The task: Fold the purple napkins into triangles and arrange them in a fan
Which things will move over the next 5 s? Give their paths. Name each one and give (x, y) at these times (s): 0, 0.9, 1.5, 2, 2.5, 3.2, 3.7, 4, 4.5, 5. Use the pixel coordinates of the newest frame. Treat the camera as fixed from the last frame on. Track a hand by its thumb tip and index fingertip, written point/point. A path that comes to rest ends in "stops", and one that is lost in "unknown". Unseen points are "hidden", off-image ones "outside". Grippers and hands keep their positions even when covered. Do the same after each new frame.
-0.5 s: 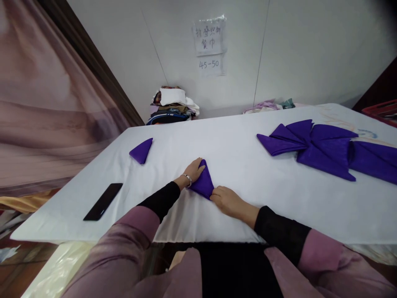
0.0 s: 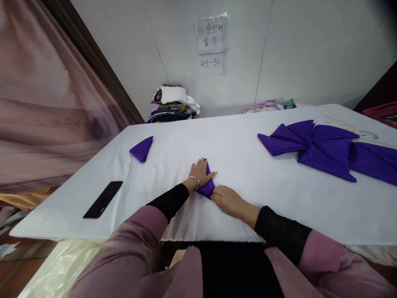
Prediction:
left hand: (216, 172)/(206, 161) (214, 172)/(208, 160) (215, 173)/(208, 160) (209, 170)/(208, 160) (211, 182)/(206, 169) (210, 183)/(207, 169) (213, 185)/(206, 170) (216, 200)/(212, 182) (220, 224)/(220, 200) (221, 223)/(220, 199)
right hand: (213, 197)/(213, 201) (216, 203)/(213, 204) (205, 213)/(204, 191) (208, 220)/(205, 196) (208, 219)/(205, 198) (204, 185)/(202, 172) (197, 172)/(200, 161) (198, 172)/(200, 162) (199, 173)/(200, 162) (211, 177)/(208, 170)

